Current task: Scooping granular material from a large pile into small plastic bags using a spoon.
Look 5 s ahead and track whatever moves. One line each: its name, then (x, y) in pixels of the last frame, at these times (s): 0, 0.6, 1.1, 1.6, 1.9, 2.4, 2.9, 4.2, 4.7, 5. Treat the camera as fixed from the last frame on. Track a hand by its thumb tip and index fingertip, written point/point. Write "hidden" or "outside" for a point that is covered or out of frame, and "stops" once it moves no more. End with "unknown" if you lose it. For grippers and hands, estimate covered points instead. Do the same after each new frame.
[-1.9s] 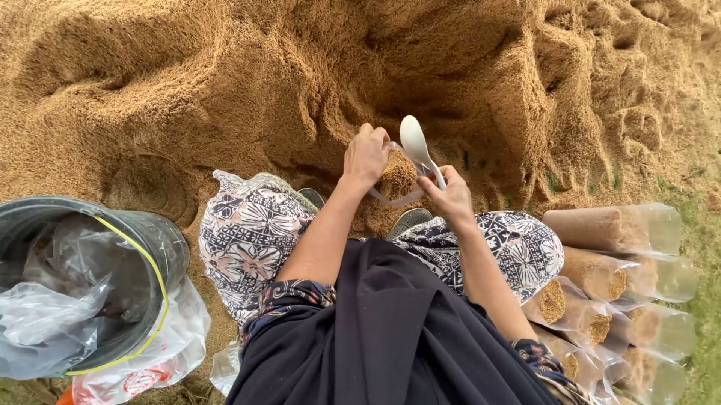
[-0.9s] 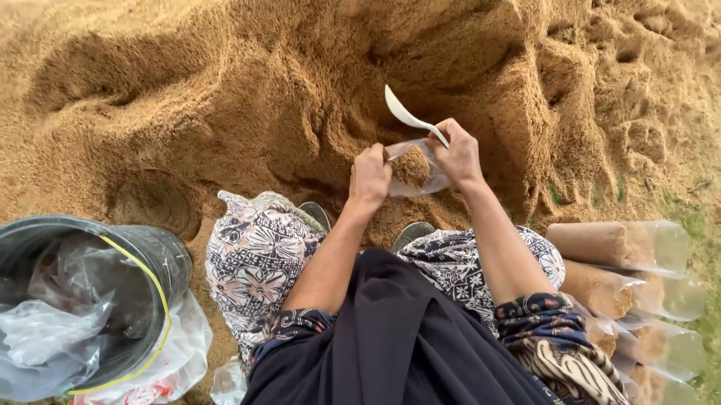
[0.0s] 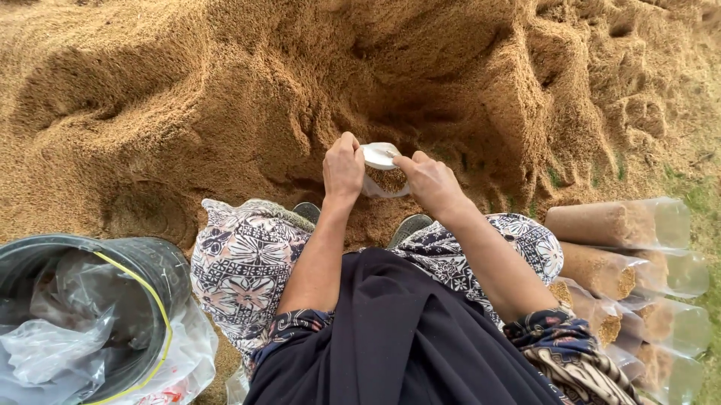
white plastic spoon: (385, 158) (466, 123) (343, 195) (391, 175) (422, 140) (413, 115) (392, 113) (381, 150) (450, 93) (435, 107)
clear plastic bag of brown granules: (385, 174) (386, 153) (350, 79) (379, 93) (380, 125) (380, 148) (373, 149) (379, 153) (386, 143) (385, 140)
left hand: (358, 149)/(356, 152) (369, 139)/(370, 141) (339, 82)/(343, 85) (355, 94)/(354, 97) (355, 130)/(353, 131) (354, 150)/(351, 152) (345, 142)/(344, 144) (359, 147)/(362, 130) (354, 143)/(365, 122) (357, 143)/(367, 122)
right hand: (410, 170)/(395, 157) (472, 145)/(465, 140) (352, 195)/(343, 193) (390, 174)/(389, 173) (428, 155)/(424, 148) (407, 141)/(420, 129) (397, 147)/(397, 131) (395, 156)/(393, 160) (468, 111)/(465, 95) (448, 122)/(446, 109)

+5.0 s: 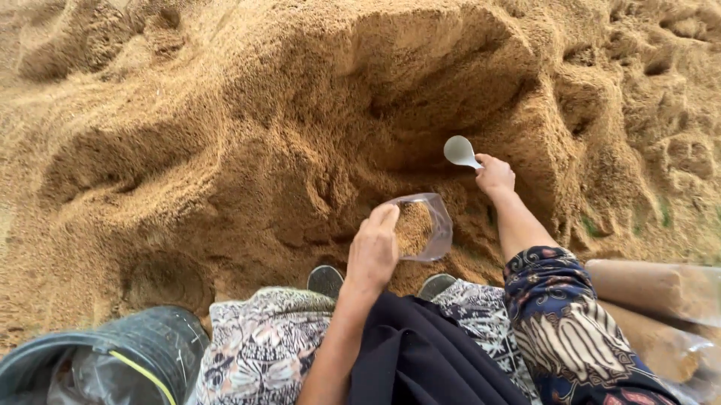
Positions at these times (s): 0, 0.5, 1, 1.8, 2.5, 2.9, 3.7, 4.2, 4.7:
white plastic spoon: (464, 155) (392, 150) (405, 144) (427, 202) (471, 197) (394, 170) (452, 195) (412, 219) (430, 205)
clear plastic bag of brown granules: (417, 227) (408, 217) (420, 226) (417, 222) (423, 219) (417, 217) (407, 224) stops
left hand: (386, 231)/(397, 206) (393, 226)/(398, 202) (397, 230)/(402, 208) (394, 227)/(394, 199) (400, 230)/(405, 209) (397, 227)/(403, 207) (358, 222)/(367, 208) (393, 223)/(377, 227) (388, 233)/(367, 209)
right hand: (479, 171)/(475, 157) (393, 156)/(393, 144) (425, 155)/(423, 141) (460, 218)/(442, 209) (484, 206)/(479, 194) (398, 173)/(393, 164) (481, 208)/(467, 190) (445, 224)/(432, 227) (468, 207)/(457, 206)

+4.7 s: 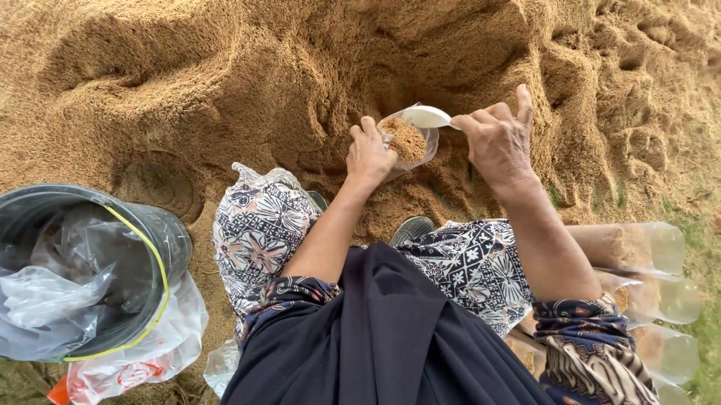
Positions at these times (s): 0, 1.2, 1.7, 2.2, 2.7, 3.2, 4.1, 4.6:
white plastic spoon: (434, 118) (398, 153) (402, 156) (410, 121) (401, 135) (425, 149) (415, 132) (428, 119)
left hand: (389, 152)/(373, 127) (387, 154)/(389, 159) (386, 149)/(376, 143) (382, 127)/(383, 130) (389, 132)/(387, 133) (380, 130)/(377, 130) (392, 114)/(385, 121) (385, 118)/(377, 123)
right hand: (468, 121)/(458, 120) (413, 137)/(407, 143) (424, 148)/(413, 152) (431, 118)/(433, 131) (416, 133)/(420, 135) (453, 142)/(445, 146) (433, 153)/(430, 150) (452, 139)/(440, 142)

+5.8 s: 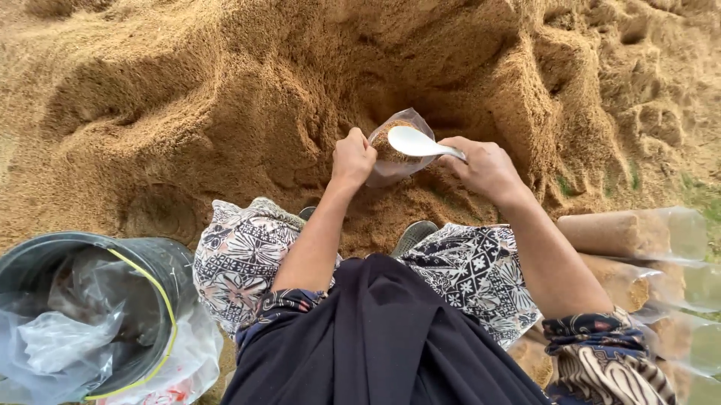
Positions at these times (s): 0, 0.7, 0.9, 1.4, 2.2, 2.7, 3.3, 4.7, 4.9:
white plastic spoon: (422, 145) (404, 152) (417, 163) (447, 116) (385, 101) (437, 96) (417, 109) (422, 91) (427, 110)
left hand: (369, 152)/(366, 152) (372, 145)/(373, 148) (374, 146)/(374, 147) (379, 146)/(376, 135) (379, 148)/(376, 131) (369, 143)/(368, 129) (362, 155)/(364, 127) (358, 154)/(357, 121) (363, 156)/(359, 136)
right hand: (439, 158)/(436, 148) (432, 155)/(423, 162) (438, 162)/(433, 171) (461, 131)/(457, 116) (392, 108)/(390, 97) (449, 109)/(439, 87) (449, 118)/(426, 106) (443, 101)/(436, 85) (454, 124)/(443, 105)

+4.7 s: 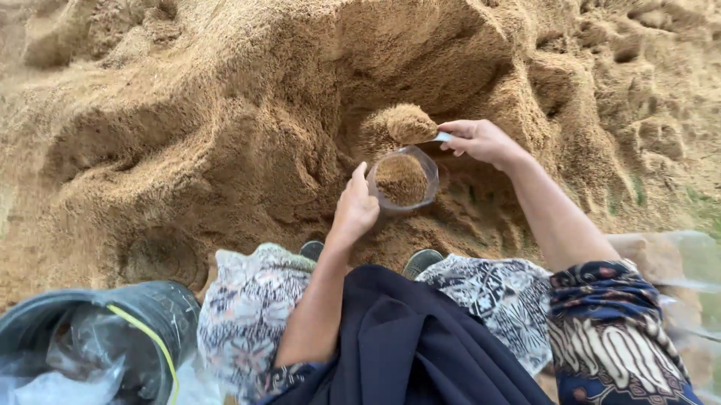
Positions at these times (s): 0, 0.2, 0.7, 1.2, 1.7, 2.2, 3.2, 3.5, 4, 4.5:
white plastic spoon: (428, 133) (436, 155) (410, 167) (397, 201) (380, 196) (396, 196) (379, 189) (381, 189) (444, 145) (424, 147)
clear plastic bag of brown granules: (402, 180) (399, 178) (390, 182) (385, 183) (380, 171) (384, 181) (386, 176) (390, 177) (398, 178) (397, 179)
left hand: (367, 199)/(364, 165) (372, 197)/(366, 177) (374, 184)/(375, 209) (380, 206)/(385, 218) (379, 204)/(386, 211) (372, 188)/(359, 184) (375, 185)/(375, 192) (370, 187)/(370, 193) (381, 164)/(368, 153) (374, 160)/(371, 161)
right hand: (450, 143)/(441, 126) (464, 168)/(451, 149) (441, 157)/(440, 164) (429, 186)/(421, 187) (396, 182)/(403, 191) (418, 174)/(419, 179) (391, 173)/(397, 174) (399, 175)/(396, 176) (446, 181)/(448, 176) (419, 185)/(428, 178)

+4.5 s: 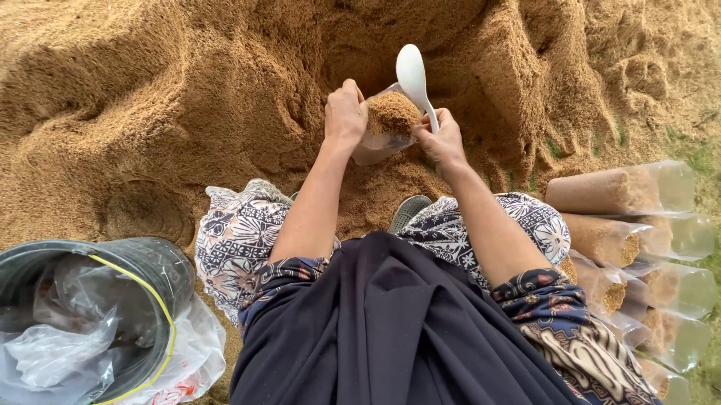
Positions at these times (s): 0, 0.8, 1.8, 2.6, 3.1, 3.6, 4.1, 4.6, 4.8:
white plastic spoon: (417, 85) (401, 112) (364, 121) (402, 105) (395, 118) (406, 108) (410, 113) (373, 118) (372, 121)
clear plastic bag of brown granules: (388, 123) (380, 123) (373, 125) (386, 118) (387, 121) (387, 124) (380, 124) (380, 115) (382, 113)
left hand: (363, 104)/(361, 105) (349, 122)/(344, 125) (358, 119)/(354, 130) (366, 94)/(362, 88) (362, 99)/(364, 101) (356, 123)/(356, 126) (356, 125)/(352, 130) (359, 127)/(356, 132) (362, 126)/(361, 133)
right hand: (411, 127)/(420, 121) (431, 115)/(430, 113) (383, 111)/(383, 110) (424, 133)/(411, 124) (419, 145)/(405, 135) (437, 123)/(420, 131) (427, 117)/(423, 109) (392, 122)/(392, 122) (391, 126)/(393, 129)

